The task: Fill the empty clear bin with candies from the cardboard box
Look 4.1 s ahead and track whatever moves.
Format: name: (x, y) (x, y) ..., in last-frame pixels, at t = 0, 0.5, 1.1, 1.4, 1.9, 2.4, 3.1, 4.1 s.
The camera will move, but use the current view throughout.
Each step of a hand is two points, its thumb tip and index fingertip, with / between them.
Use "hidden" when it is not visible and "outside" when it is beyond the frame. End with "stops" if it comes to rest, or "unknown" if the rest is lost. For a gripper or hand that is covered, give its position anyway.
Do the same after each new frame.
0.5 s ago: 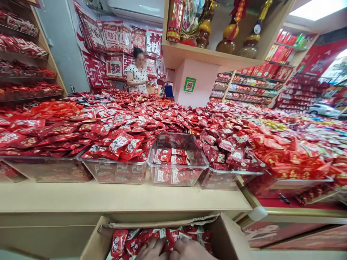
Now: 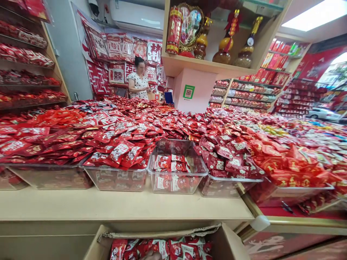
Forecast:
red and white candy packet: hidden (173, 254) (169, 238) (172, 232) (174, 240) (181, 228) (176, 238) (176, 149)

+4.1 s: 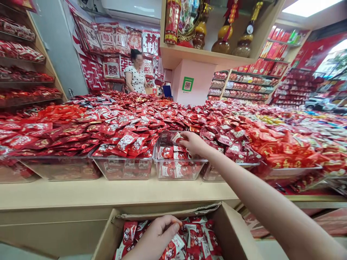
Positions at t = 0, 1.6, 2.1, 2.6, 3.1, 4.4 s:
red and white candy packet: hidden (170, 224) (167, 218) (173, 222) (171, 217) hidden
left hand: (179, 224)/(182, 227) (173, 217)/(174, 212) (165, 207)/(161, 195) (170, 212)/(170, 210) (166, 208)/(168, 214) (165, 209)/(169, 205)
right hand: (180, 142)/(178, 138) (164, 140)/(168, 139) (170, 224)/(175, 224) (167, 229)/(172, 227) (174, 216)/(171, 221) (176, 142)/(178, 140)

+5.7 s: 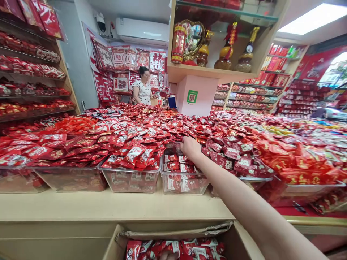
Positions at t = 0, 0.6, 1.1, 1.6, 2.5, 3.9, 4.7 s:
red and white candy packet: hidden hidden (187, 256) (191, 232) (190, 226) (185, 236) (194, 163)
red and white candy packet: hidden hidden hidden (172, 238) (177, 249) (171, 241) (173, 244)
right hand: (182, 144)/(183, 145) outside outside/(185, 246) (196, 244)/(196, 224) (202, 235)/(195, 228) (191, 245)/(189, 241) (197, 171)/(196, 165)

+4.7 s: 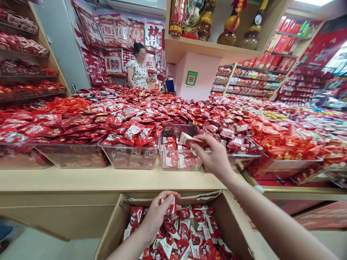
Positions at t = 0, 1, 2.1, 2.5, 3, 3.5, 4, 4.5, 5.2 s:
red and white candy packet: (169, 207) (166, 205) (172, 196) (173, 196) (172, 193) (171, 191) (176, 192) (178, 129) hidden
left hand: (174, 194)/(177, 196) (172, 202)/(175, 195) (175, 194)/(174, 194) (173, 190)/(171, 186) (173, 192)/(169, 181) (172, 192)/(167, 184) (173, 193)/(173, 190) (176, 199)/(176, 196) (175, 204)/(178, 204)
right hand: (191, 147)/(191, 143) (172, 149)/(173, 149) (180, 194)/(179, 195) (180, 191)/(181, 194) (182, 191)/(181, 183) (179, 191)/(181, 185) (175, 197)/(177, 191) (180, 137)/(179, 129) (174, 150)/(170, 148)

